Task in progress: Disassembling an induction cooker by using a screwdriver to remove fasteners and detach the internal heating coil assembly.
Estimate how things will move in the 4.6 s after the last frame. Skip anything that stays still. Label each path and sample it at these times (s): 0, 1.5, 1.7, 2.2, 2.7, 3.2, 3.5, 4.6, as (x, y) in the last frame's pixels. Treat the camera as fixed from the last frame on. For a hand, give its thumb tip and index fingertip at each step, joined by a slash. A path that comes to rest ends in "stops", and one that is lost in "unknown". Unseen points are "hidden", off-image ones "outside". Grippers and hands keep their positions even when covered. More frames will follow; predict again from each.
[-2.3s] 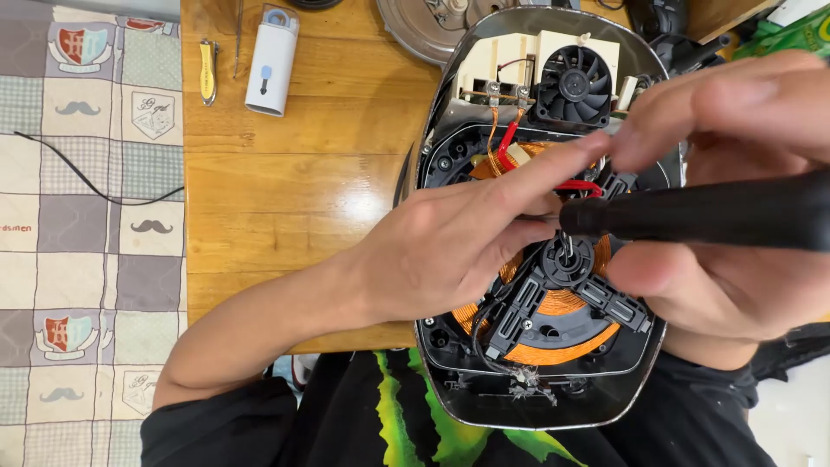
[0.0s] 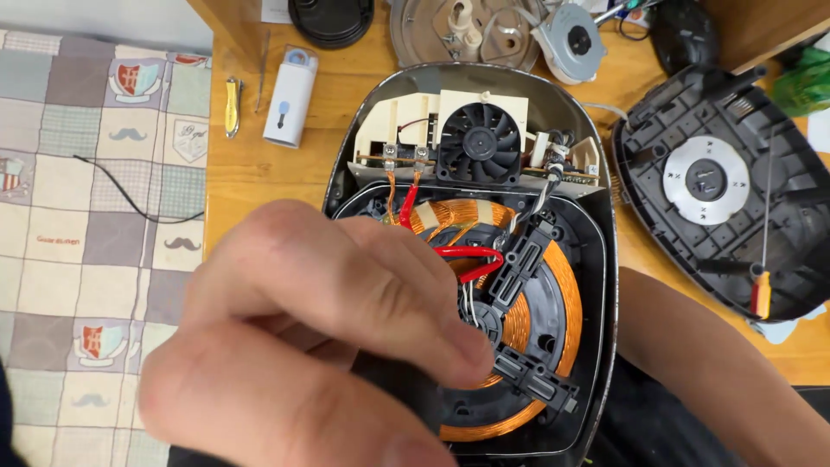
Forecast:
opened induction cooker with copper coil: (469, 266) (469, 266) (469, 266) (569, 463) (567, 384) (532, 332) (533, 368) (528, 287)
black-handled screwdriver: (396, 387) (712, 340) (688, 338) (670, 366) (693, 430) outside (783, 450) (761, 384)
left hand: (393, 399)/(383, 350) (591, 331)/(638, 285) (570, 320)/(603, 287) (574, 393)/(559, 323) (487, 443)/(446, 371) outside/(525, 438) (587, 409)/(519, 367) (597, 361)/(572, 335)
right hand: (773, 425)/(762, 365) (649, 373)/(651, 311) (630, 355)/(679, 329) (631, 367)/(819, 406) (617, 449)/outside outside outside (786, 427)/outside

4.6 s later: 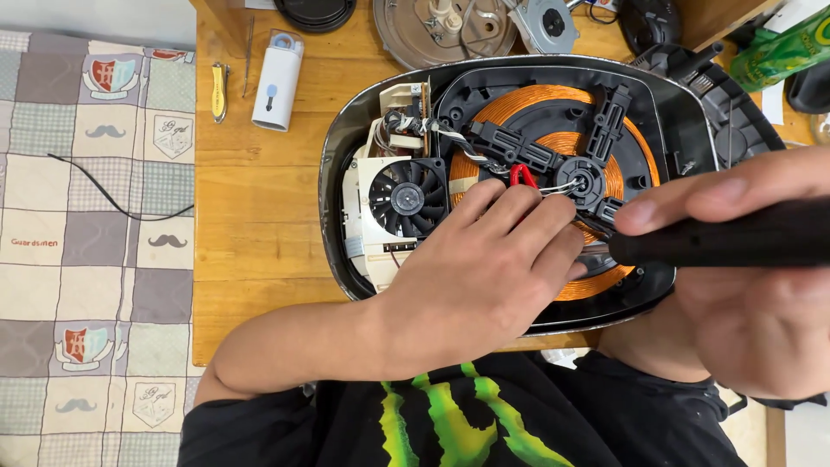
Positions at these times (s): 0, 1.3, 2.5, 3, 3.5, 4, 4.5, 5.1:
opened induction cooker with copper coil: (516, 195) (501, 187) stops
black-handled screwdriver: (713, 241) (712, 229) (705, 228) (705, 230) (704, 224) (701, 231) (703, 227) (704, 236)
left hand: (579, 259)/(557, 242) (583, 280)/(551, 232) (578, 278)/(549, 231) stops
right hand: (735, 275)/(802, 248) (778, 223)/(818, 188) (773, 237)/(786, 205) (784, 255)/(789, 223) (776, 257)/(771, 226) (777, 262)/(767, 231) (775, 265)/(753, 233) (775, 257)/(744, 226)

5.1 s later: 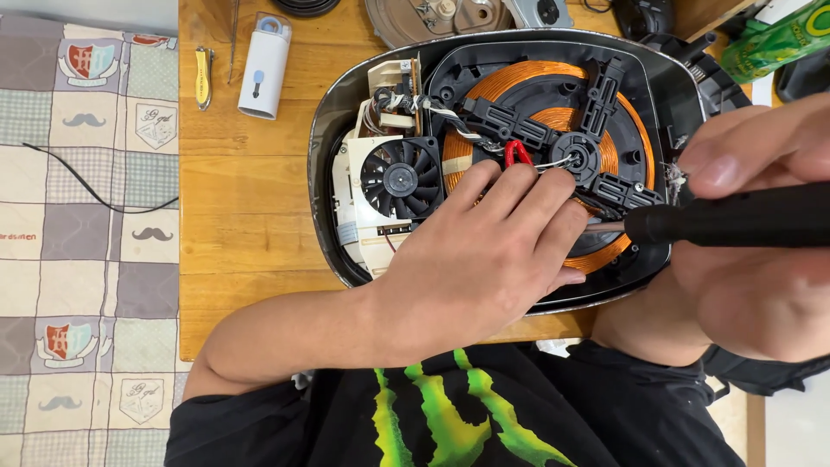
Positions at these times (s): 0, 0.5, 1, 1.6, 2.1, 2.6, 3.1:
black-handled screwdriver: (721, 221) (720, 225) (719, 231) (722, 243) (719, 240) (718, 233) (716, 231)
right hand: (797, 241)/(765, 209) (800, 258)/(759, 225) (797, 256)/(752, 222) (797, 272)/(741, 235) (804, 266)/(741, 230) (803, 263)/(735, 227) (802, 264)/(726, 228)

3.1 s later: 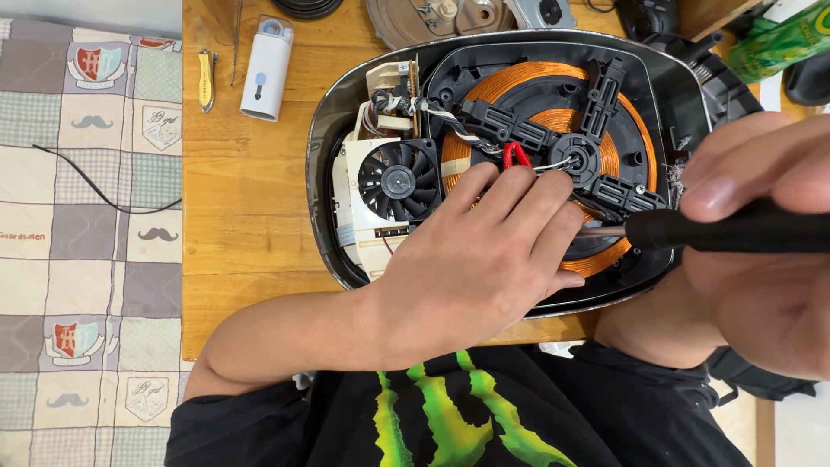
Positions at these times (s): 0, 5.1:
left hand: (584, 273)/(555, 216) (563, 225)/(558, 220)

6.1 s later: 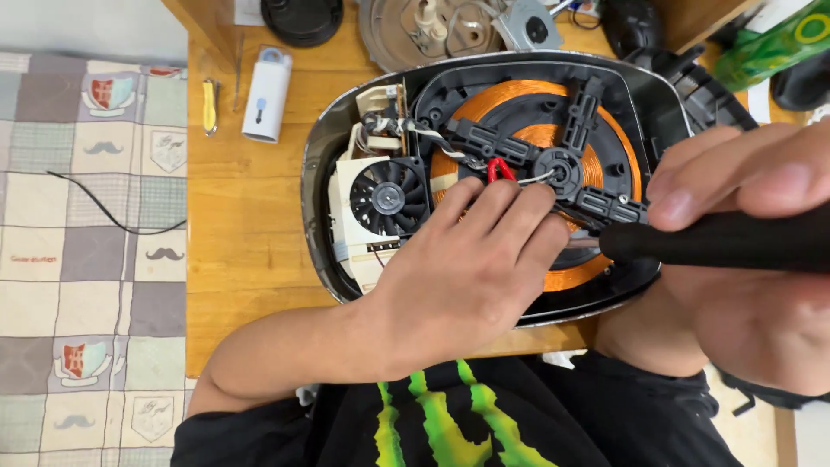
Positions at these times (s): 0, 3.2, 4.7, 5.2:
left hand: (542, 238)/(543, 231) (550, 233)/(540, 234) (556, 230)/(541, 229) (540, 237)/(545, 228)

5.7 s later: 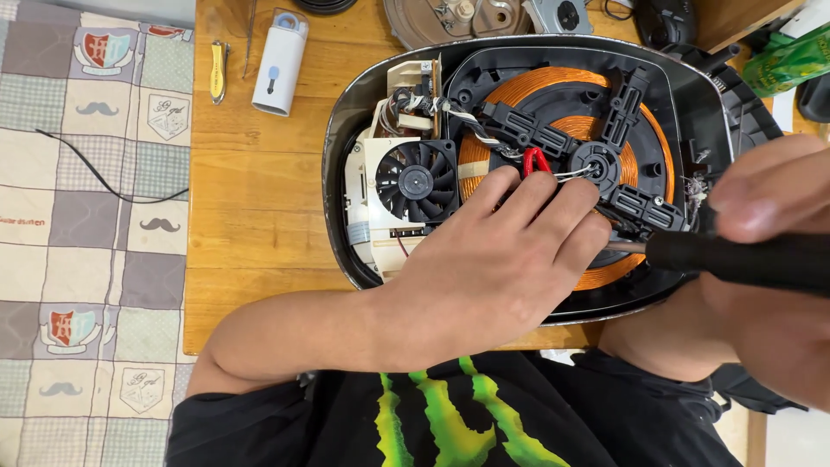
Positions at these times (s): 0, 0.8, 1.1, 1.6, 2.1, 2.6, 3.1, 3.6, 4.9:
right hand: outside/(756, 241) (786, 373)/(740, 262) outside/(810, 226) outside/(806, 242) outside/(796, 234) outside/(810, 227) outside/(803, 225) unknown

